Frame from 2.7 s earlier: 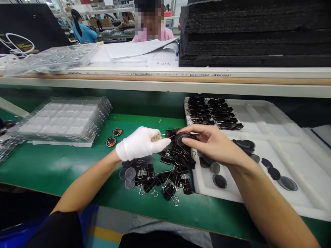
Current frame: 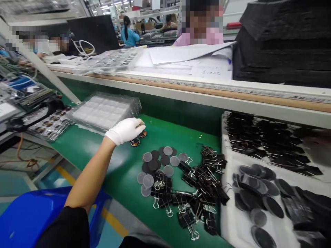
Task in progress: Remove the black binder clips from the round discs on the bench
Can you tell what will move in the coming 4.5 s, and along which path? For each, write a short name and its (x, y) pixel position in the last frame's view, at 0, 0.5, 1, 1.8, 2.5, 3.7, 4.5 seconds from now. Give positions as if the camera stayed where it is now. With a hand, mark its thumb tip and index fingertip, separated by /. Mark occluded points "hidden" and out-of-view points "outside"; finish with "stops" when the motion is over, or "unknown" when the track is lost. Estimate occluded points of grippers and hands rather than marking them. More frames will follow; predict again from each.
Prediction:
round black and orange part: (135, 142) (135, 148) (133, 155) (182, 158) (165, 164) (228, 201) (218, 200)
dark gray round disc: hidden hidden (166, 149) (189, 157) (166, 163) hidden hidden
black binder clip: hidden hidden hidden hidden hidden (199, 187) (218, 186)
left hand: (145, 127)/(142, 127) (139, 152)/(132, 148) (136, 150)/(135, 146) (184, 155)/(181, 148) (166, 159)/(164, 157) (185, 182)/(165, 183) (195, 162)/(186, 168)

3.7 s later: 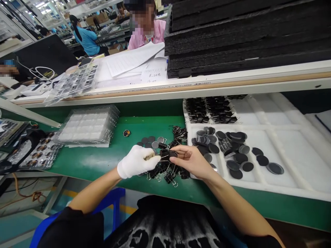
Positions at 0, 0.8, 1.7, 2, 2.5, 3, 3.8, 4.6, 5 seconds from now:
round black and orange part: (173, 155) (169, 156) (162, 152) (162, 153) (167, 161) (257, 99) (239, 101) stops
round black and orange part: (127, 133) (127, 133) (127, 133) (127, 133) (127, 133) (128, 133) (129, 134) (150, 153) (153, 153)
black binder clip: (165, 155) (175, 150) (170, 146) (167, 149) (175, 164) (264, 99) hidden hidden hidden
black binder clip: hidden (165, 144) (155, 155) (157, 158) (161, 161) (249, 100) hidden hidden hidden
left hand: (156, 156)/(145, 161) (160, 142)/(157, 148) (151, 163)/(149, 169) (154, 165)/(150, 171) (159, 156)/(165, 153) (134, 129)/(129, 123) (133, 134)/(127, 128) (159, 159)/(149, 139) (162, 162)/(151, 138)
right hand: (170, 160)/(169, 154) (170, 157)/(169, 144) (163, 150)/(166, 146) (160, 153)/(166, 152) (180, 179)/(169, 149) (248, 104)/(248, 97) (215, 126)/(214, 122) (159, 159)/(153, 154) (166, 159)/(159, 155)

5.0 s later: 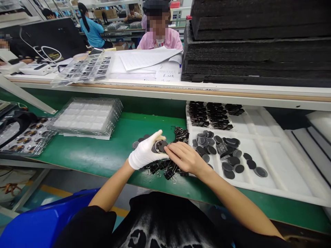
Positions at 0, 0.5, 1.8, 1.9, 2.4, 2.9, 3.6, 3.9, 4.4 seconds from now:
round black and orange part: (160, 147) (175, 144) (179, 149) (183, 142) (178, 144) (189, 143) (202, 153) (192, 157) (208, 164)
black binder clip: hidden hidden (170, 147) (168, 147) (168, 147) (184, 148) (194, 160) (197, 164) (202, 171)
black binder clip: hidden hidden hidden hidden hidden hidden (174, 138) (177, 150) (184, 158)
left hand: (167, 157)/(162, 131) (161, 145)/(161, 127) (165, 150)/(154, 153) (164, 149)/(153, 154) (162, 151)/(155, 159) (163, 144)/(164, 150) (172, 136)/(169, 137) (176, 146)/(170, 151) (176, 158)/(163, 158)
right hand: (172, 153)/(166, 149) (174, 144)/(173, 145) (179, 148)/(177, 145) (183, 142)/(181, 144) (178, 143)/(177, 142) (193, 141)/(189, 141) (196, 153)/(193, 149) (185, 158)/(185, 152) (198, 164)/(193, 159)

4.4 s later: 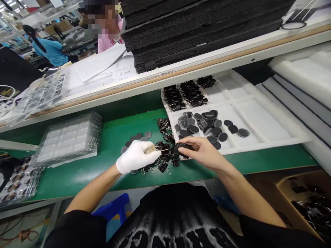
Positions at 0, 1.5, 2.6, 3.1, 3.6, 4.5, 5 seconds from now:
round black and orange part: (182, 149) (144, 129) (144, 130) (141, 129) (140, 129) (151, 126) (219, 86)
black binder clip: (184, 156) hidden (147, 129) hidden hidden hidden (226, 86)
black binder clip: (167, 149) (138, 132) (139, 132) (137, 131) (137, 130) (146, 126) (213, 87)
left hand: (158, 153)/(148, 156) (129, 115)/(127, 118) (128, 117)/(126, 121) (126, 118)/(127, 118) (126, 117)/(124, 122) (147, 127)/(146, 123) (225, 92)/(210, 92)
right hand: (177, 151)/(174, 147) (147, 133)/(146, 128) (142, 135)/(140, 128) (140, 133)/(138, 128) (137, 132)/(139, 131) (151, 124)/(151, 123) (248, 135)/(263, 125)

